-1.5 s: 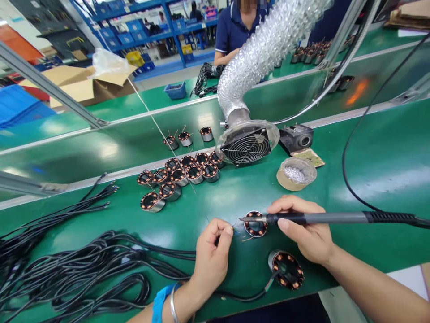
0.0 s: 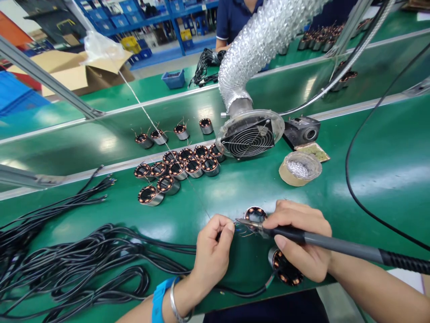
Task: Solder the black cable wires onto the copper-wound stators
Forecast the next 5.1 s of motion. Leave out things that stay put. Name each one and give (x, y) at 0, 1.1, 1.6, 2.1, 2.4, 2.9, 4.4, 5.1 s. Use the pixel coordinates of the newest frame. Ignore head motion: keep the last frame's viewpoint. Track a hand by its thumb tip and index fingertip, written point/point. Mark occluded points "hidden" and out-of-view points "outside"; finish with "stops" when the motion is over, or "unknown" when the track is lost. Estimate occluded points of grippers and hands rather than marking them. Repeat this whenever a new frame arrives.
soldering iron: (314, 240) (315, 238) (318, 237) (318, 237) (317, 238) (316, 237) (298, 217) (271, 237)
copper-wound stator: (255, 219) (255, 219) (255, 219) (255, 219) (255, 219) (255, 219) (255, 219) (246, 227)
black cable: (171, 248) (173, 245) (173, 246) (173, 246) (173, 246) (173, 245) (168, 251) (162, 250)
solder wire: (159, 132) (159, 133) (158, 133) (157, 132) (156, 132) (157, 132) (157, 113) (162, 115)
right hand: (278, 235)/(265, 231) (282, 236)/(266, 231) (285, 235)/(269, 229) (286, 235)/(269, 228) (284, 236)/(269, 231) (284, 237)/(268, 232) (283, 216)/(278, 198) (249, 223)/(236, 227)

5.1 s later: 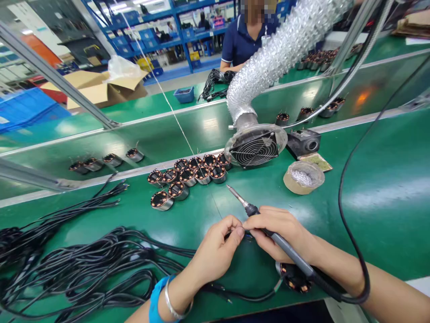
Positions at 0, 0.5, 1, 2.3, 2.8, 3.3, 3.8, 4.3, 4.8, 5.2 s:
soldering iron: (279, 240) (280, 235) (280, 225) (321, 235) (322, 254) (321, 254) (323, 257) (323, 256) (311, 240) (279, 248)
copper-wound stator: (254, 231) (253, 230) (259, 225) (262, 222) (262, 222) (262, 222) (262, 222) (262, 222) (262, 222) (259, 223)
solder wire: (180, 127) (176, 130) (179, 131) (185, 136) (186, 138) (185, 137) (185, 139) (185, 140) (183, 139) (185, 133)
right hand: (257, 227)/(245, 229) (256, 223)/(251, 225) (257, 219)/(248, 210) (287, 233)/(274, 229) (291, 249)/(273, 240) (290, 248)/(272, 243) (295, 252)/(277, 243) (294, 251)/(278, 240) (284, 224)/(277, 210) (254, 229)/(242, 233)

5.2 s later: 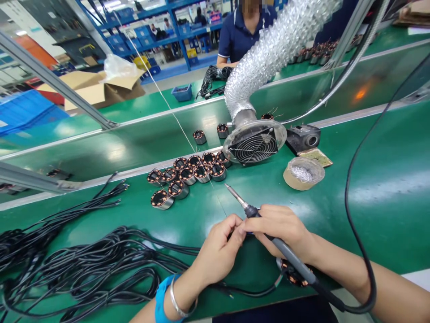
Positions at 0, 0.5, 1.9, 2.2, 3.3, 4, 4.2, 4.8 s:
soldering iron: (279, 244) (285, 248) (270, 243) (282, 225) (328, 228) (329, 246) (330, 256) (334, 252)
solder wire: (183, 131) (186, 125) (185, 127) (188, 127) (189, 132) stops
left hand: (246, 226)/(242, 241) (245, 223)/(242, 235) (246, 219)/(239, 231) (245, 218)/(241, 230) (246, 223)/(243, 235) stops
right hand: (254, 226)/(242, 230) (259, 229)/(249, 231) (254, 231)/(242, 224) (264, 219)/(254, 207) (295, 226)/(288, 222) (299, 244)/(285, 236) (299, 250)/(283, 242) (303, 248)/(287, 239)

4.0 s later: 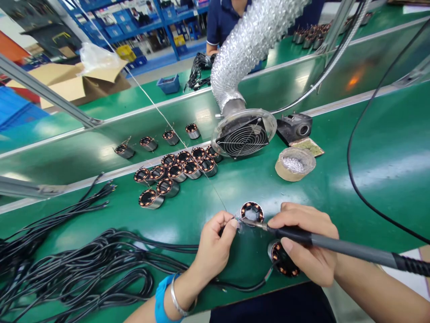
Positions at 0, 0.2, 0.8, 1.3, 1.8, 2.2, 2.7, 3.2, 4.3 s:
soldering iron: (316, 240) (316, 250) (321, 246) (319, 248) (324, 246) (358, 211) (297, 220) (268, 225) (269, 225)
solder wire: (173, 130) (173, 129) (173, 129) (172, 130) (173, 132) (173, 130) (170, 128) (173, 118) (171, 121)
left hand: (236, 219)/(233, 231) (236, 219)/(233, 231) (237, 219)/(235, 231) (237, 218)/(235, 231) (237, 219)/(237, 230) (237, 219)/(236, 231) (236, 217)/(237, 229) (238, 217)/(231, 228) (240, 216)/(239, 223)
right hand: (287, 239)/(273, 232) (286, 245)/(270, 238) (290, 243)/(274, 235) (287, 244)/(271, 238) (291, 241)/(276, 232) (323, 195)/(324, 176) (272, 206)/(264, 205) (252, 218)/(240, 218) (248, 217)/(239, 213)

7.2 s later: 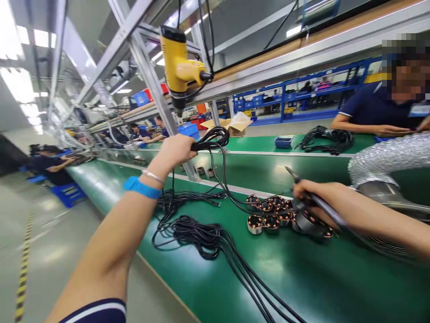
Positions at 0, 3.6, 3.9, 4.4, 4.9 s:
soldering iron: (322, 205) outside outside outside outside
copper-wound stator: (304, 221) (279, 173) stops
copper-wound stator: (320, 228) (293, 173) stops
black cable: (210, 140) (238, 167) stops
black cable: (215, 139) (234, 173) stops
solder wire: hidden hidden (312, 172) (316, 182) (339, 180)
left hand: (198, 151)/(193, 147) (360, 305)/(360, 313) (368, 308)/(343, 311) (388, 320)/(357, 308) (362, 295)/(363, 314)
right hand: (303, 196)/(292, 191) outside/(381, 319) outside outside outside

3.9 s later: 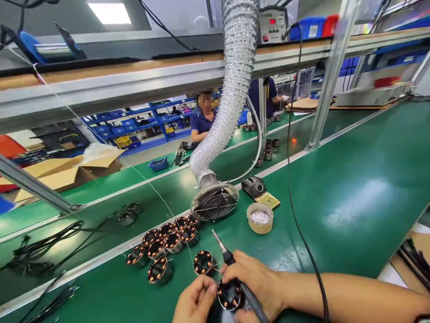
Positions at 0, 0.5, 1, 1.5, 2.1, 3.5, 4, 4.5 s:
soldering iron: (241, 280) (239, 290) (249, 284) (248, 289) (247, 302) hidden hidden hidden
copper-wound stator: (230, 294) (229, 299) (234, 293) (236, 296) (235, 305) hidden hidden hidden
solder wire: (161, 197) (166, 205) (180, 193) (169, 206) (153, 207) stops
left hand: (213, 284)/(213, 298) (219, 281)/(217, 284) (208, 277)/(217, 288) (216, 301)/(215, 317) (225, 289)/(215, 307) outside outside outside
right hand: (234, 320)/(222, 284) outside/(218, 289) (242, 310)/(227, 276) (243, 312)/(227, 283) (236, 320)/(226, 291) unknown

